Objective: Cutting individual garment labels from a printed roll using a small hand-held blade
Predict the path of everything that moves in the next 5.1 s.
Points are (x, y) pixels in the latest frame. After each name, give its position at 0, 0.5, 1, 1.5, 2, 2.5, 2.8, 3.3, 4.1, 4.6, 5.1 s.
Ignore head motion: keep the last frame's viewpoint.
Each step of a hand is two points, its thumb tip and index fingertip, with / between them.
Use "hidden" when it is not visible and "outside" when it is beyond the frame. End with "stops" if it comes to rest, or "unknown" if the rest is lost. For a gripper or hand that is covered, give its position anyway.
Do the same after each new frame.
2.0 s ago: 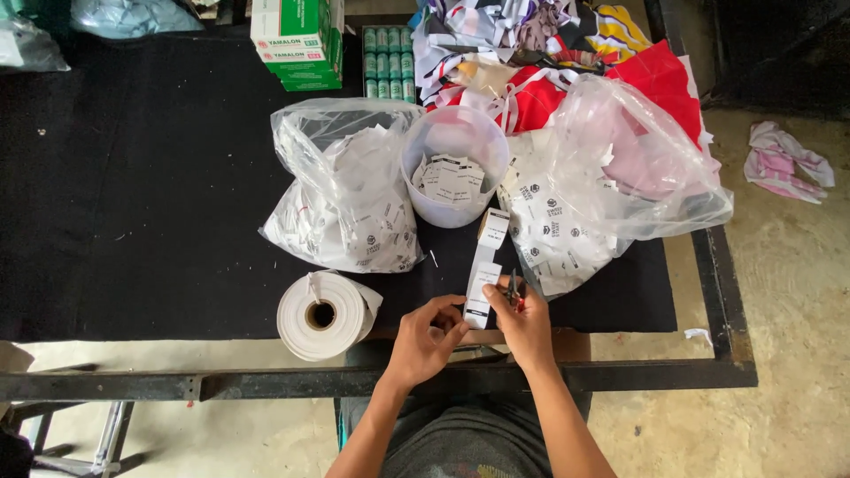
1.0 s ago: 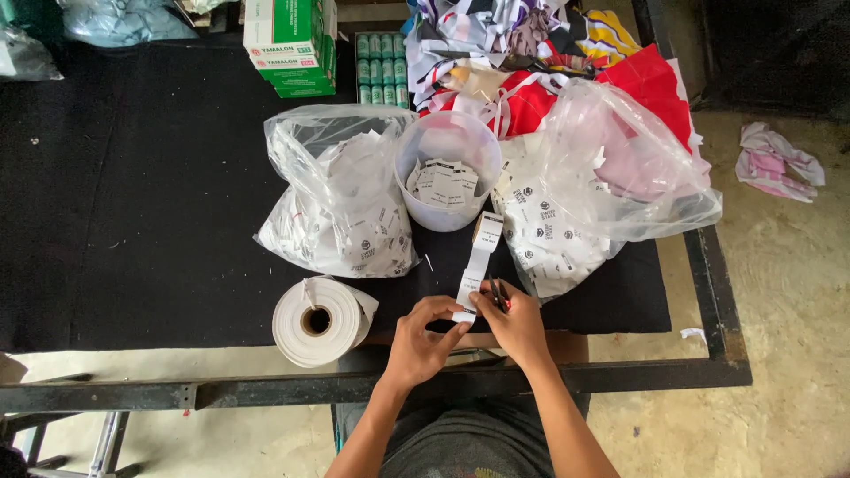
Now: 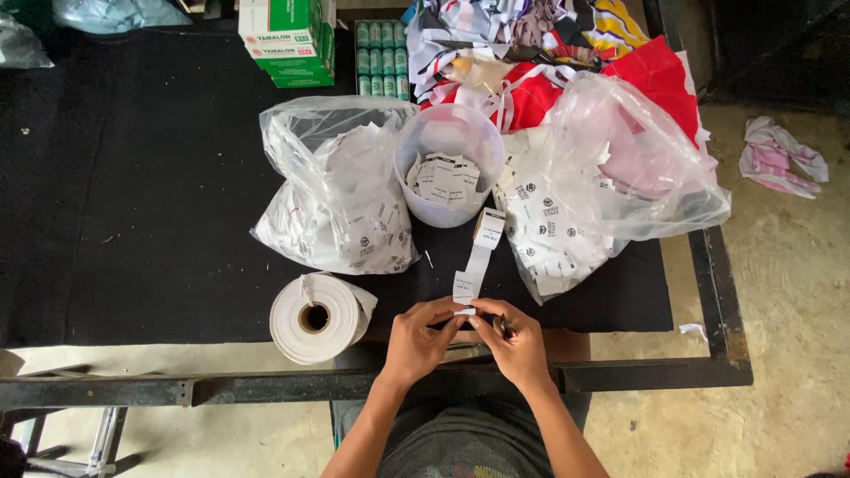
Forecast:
left hand: (461, 317)/(464, 304) (462, 320)/(466, 310) (462, 319)/(467, 314) (461, 320)/(468, 313) (464, 312)/(466, 311) (463, 318)/(466, 320) (465, 319)/(465, 317) (462, 319)/(463, 321) (463, 319)/(463, 322) (466, 319)/(466, 312) (467, 322)/(466, 307)
right hand: (475, 318)/(473, 302) (474, 317)/(467, 311) (474, 316)/(466, 313) (476, 315)/(469, 312) (476, 315)/(471, 317) (475, 318)/(470, 317) (475, 317)/(471, 315) (474, 323)/(467, 328) (476, 320)/(466, 323) (476, 318)/(469, 318) (478, 318)/(474, 316)

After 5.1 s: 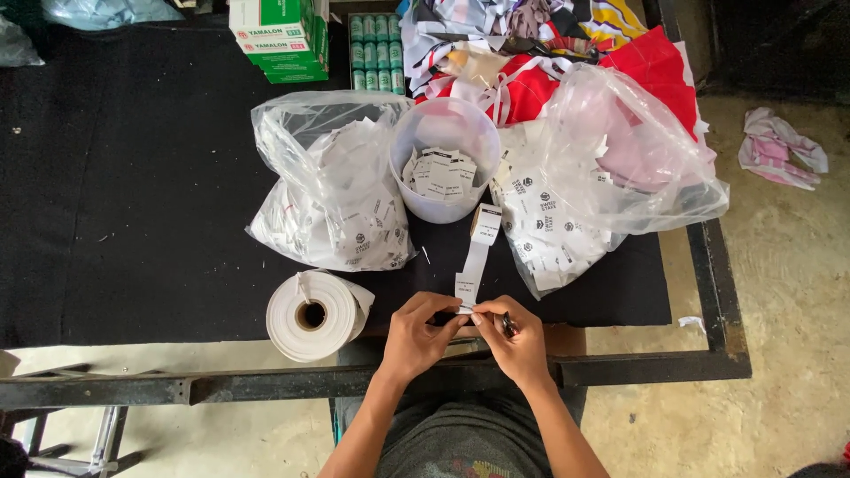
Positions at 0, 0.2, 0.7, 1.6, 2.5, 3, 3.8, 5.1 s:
small red and black thread snips: (506, 324) (505, 324) (498, 319) (493, 320) (494, 321) (494, 322) (491, 318) (486, 314)

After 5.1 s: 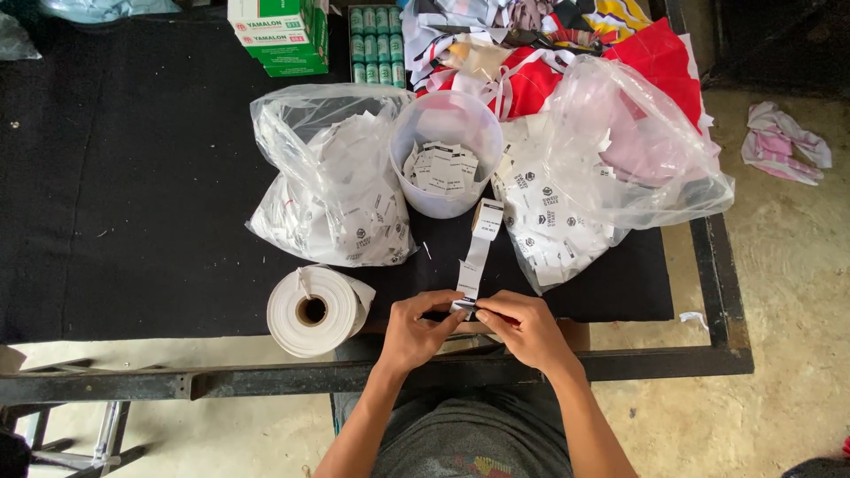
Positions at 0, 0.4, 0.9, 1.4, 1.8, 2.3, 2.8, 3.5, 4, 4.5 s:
small red and black thread snips: (486, 309) (483, 309) (483, 309) (483, 309) (505, 314) (503, 310) (476, 324) (500, 319) (508, 301) (509, 294)
short white printed label piece: hidden hidden hidden hidden (462, 284) (462, 283) (452, 292) (453, 301) (458, 297) (461, 293)
left hand: (462, 313)/(464, 294) (462, 313)/(465, 293) (464, 313)/(465, 294) (464, 313)/(463, 293) (448, 305)/(458, 289) (445, 311)/(462, 290) (457, 311)/(447, 282) (421, 286)/(433, 273) (440, 294)/(435, 277) (402, 282)/(416, 266)
right hand: (482, 312)/(468, 302) (483, 310)/(468, 300) (482, 308)/(468, 299) (482, 309)/(468, 302) (485, 314)/(477, 298) (473, 306)/(474, 315) (448, 333)/(470, 347) (474, 313)/(484, 332) (488, 301)/(490, 313) (492, 292)/(494, 305)

